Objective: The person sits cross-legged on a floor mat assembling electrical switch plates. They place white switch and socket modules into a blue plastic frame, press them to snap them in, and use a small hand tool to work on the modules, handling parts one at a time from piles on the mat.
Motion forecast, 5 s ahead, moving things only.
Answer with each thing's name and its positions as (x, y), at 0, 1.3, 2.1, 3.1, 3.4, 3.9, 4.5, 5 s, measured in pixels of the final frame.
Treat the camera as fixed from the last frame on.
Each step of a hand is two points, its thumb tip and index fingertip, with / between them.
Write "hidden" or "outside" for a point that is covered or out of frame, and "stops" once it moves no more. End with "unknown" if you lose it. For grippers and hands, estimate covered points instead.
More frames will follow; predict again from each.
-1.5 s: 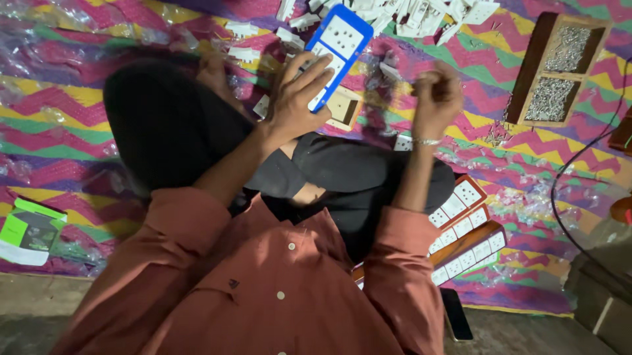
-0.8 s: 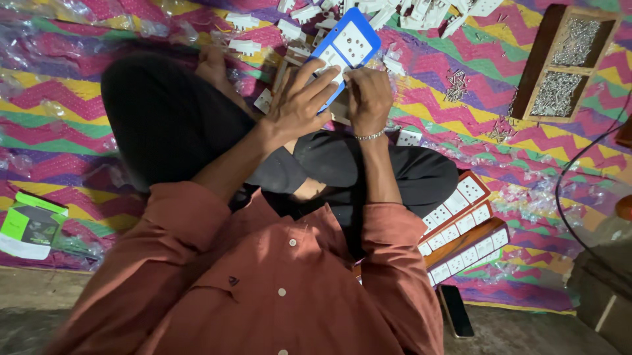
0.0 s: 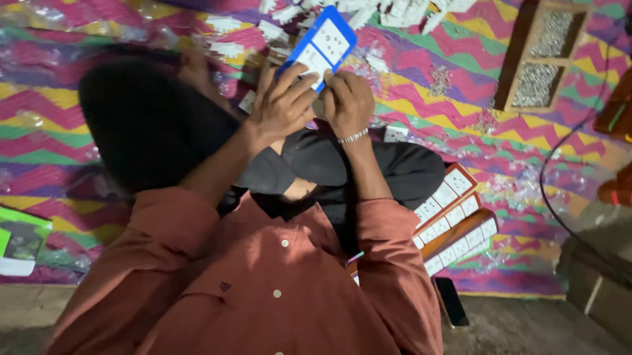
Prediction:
blue switch plate with white socket modules: (316, 56) (318, 44) (323, 63) (327, 63) (320, 73) (318, 82) (319, 69) (330, 63)
left hand: (310, 105)/(311, 92) (298, 74)/(314, 39) (303, 83)/(324, 53) (305, 87)/(324, 57) (302, 93)/(323, 61) (303, 102)/(322, 69) (301, 90)/(320, 60) (305, 94)/(320, 62)
right hand: (327, 88)/(328, 77) (439, 42)/(441, 41) (332, 63)/(335, 59) (338, 71)/(341, 70) (333, 72)/(335, 69) (334, 73)/(335, 74) (329, 67)/(333, 66) (339, 63)/(339, 63)

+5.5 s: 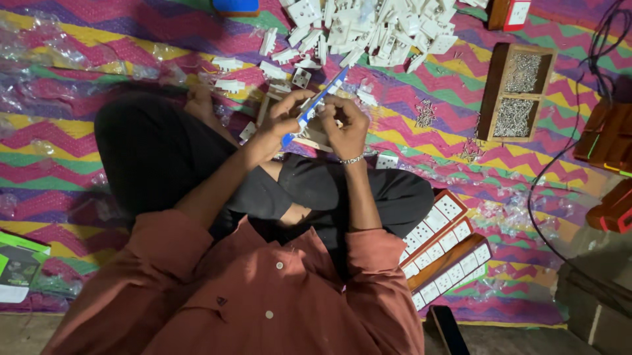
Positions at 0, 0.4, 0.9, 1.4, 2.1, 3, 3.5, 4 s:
blue switch plate with white socket modules: (315, 106) (318, 100) (315, 101) (313, 107) (317, 94) (308, 86) stops
left hand: (298, 126)/(315, 98) (300, 122)/(316, 94) (302, 120)/(316, 95) (302, 128)/(313, 96) (300, 120)/(312, 86) (295, 116)/(307, 84) stops
right hand: (325, 108)/(326, 101) (328, 101)/(327, 98) (327, 100)/(328, 97) (322, 107)/(324, 101) (332, 96)/(328, 95) (316, 92)/(319, 93) stops

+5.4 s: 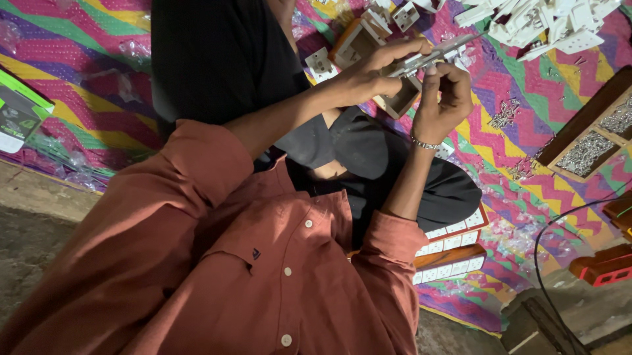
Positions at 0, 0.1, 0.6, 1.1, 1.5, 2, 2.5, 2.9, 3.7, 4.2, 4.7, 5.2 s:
left hand: (395, 88)/(426, 42) (394, 87)/(426, 43) (394, 89)/(426, 44) (395, 90)/(427, 45) (392, 89)/(425, 46) (392, 86)/(428, 50) (392, 86)/(430, 49) (394, 86)/(430, 48) (392, 84)/(429, 50) (393, 88)/(431, 54) (392, 85)/(429, 50) (390, 91)/(432, 56)
right hand: (432, 68)/(435, 71) (431, 69)/(434, 73) (432, 69)/(432, 74) (430, 70)/(432, 73) (431, 67)/(431, 75) (435, 68)/(433, 72) (428, 67)/(433, 71) (434, 66)/(434, 72) (430, 66)/(432, 71) (443, 66)/(437, 73) (447, 64)/(433, 70) (448, 66)/(430, 79)

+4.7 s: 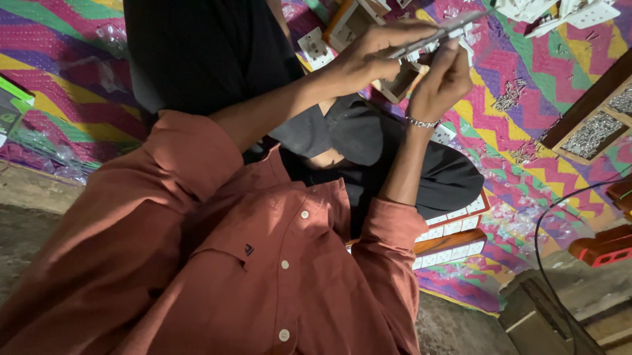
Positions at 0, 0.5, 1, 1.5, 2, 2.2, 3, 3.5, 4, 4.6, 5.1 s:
blue switch plate with white socket modules: (433, 37) (433, 45) (431, 41) (423, 57) (419, 52) (419, 63) (415, 49) outside (411, 31) (421, 30) (424, 21)
left hand: (390, 68)/(430, 28) (388, 74)/(433, 35) (391, 78)/(432, 35) (393, 81)/(431, 40) (388, 79)/(423, 37) (391, 85)/(428, 44) (390, 79)/(420, 39) (363, 57)/(375, 12) (383, 77)/(395, 60) (387, 81)/(399, 63) (387, 76)/(400, 55)
right hand: (449, 44)/(434, 50) (450, 46)/(431, 60) (441, 48)/(432, 57) (438, 53)/(432, 58) (428, 52)/(424, 64) (435, 51)/(428, 64) (432, 47)/(428, 52) (446, 59)/(442, 62) (530, 114)/(543, 109) (508, 92)/(514, 93) (507, 90)/(520, 85)

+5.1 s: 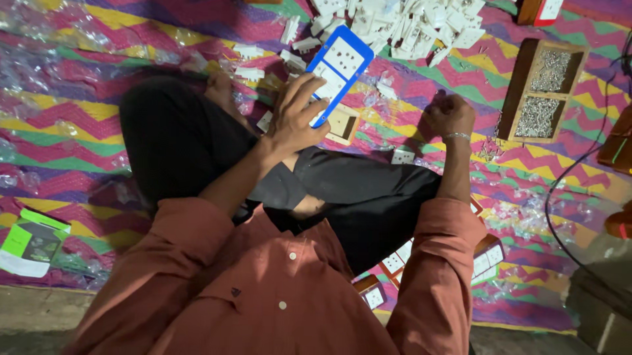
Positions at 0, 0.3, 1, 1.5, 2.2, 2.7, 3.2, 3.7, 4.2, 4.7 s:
blue switch plate with white socket modules: (331, 76) (332, 74) (336, 76) (330, 79) (325, 85) (327, 64) (324, 42) (313, 50) (312, 60) (310, 60)
left hand: (324, 119)/(325, 102) (324, 117)/(325, 101) (327, 119)/(329, 102) (327, 119)/(329, 101) (325, 119)/(326, 101) (323, 103)/(322, 82) (309, 77)/(313, 59) (303, 74)/(304, 58) (298, 74)/(304, 62) (300, 72)/(300, 58)
right hand: (429, 101)/(438, 94) (427, 98)/(431, 89) (375, 98)/(378, 90) (339, 108)/(335, 93) (330, 125)/(327, 106) (427, 91)/(438, 82) (433, 85)/(439, 81) (433, 83)/(440, 86) stops

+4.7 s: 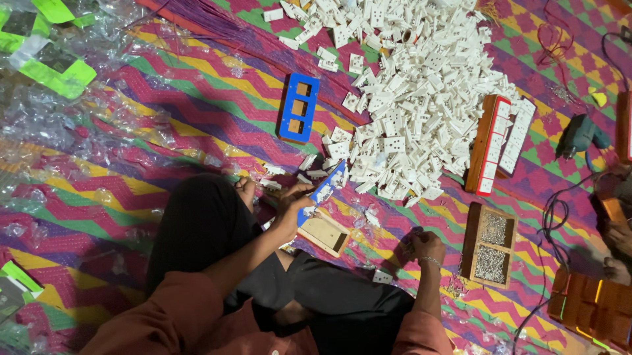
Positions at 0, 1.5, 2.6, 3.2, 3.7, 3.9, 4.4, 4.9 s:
blue switch plate with white socket modules: (321, 194) (311, 197) (327, 210) (327, 211) stops
left hand: (312, 201)/(313, 191) (294, 206)/(298, 192) (315, 216)/(321, 210) (316, 218)/(321, 213) (315, 217)/(317, 214) (315, 217)/(315, 215) (316, 222)/(320, 219) (317, 222)/(322, 216)
right hand: (410, 231)/(418, 232) (410, 230)/(417, 231) (328, 214)/(330, 215) (330, 213)/(331, 214) (328, 217)/(330, 212) (329, 218)/(331, 213) (333, 223)/(332, 219) (332, 222)/(334, 219)

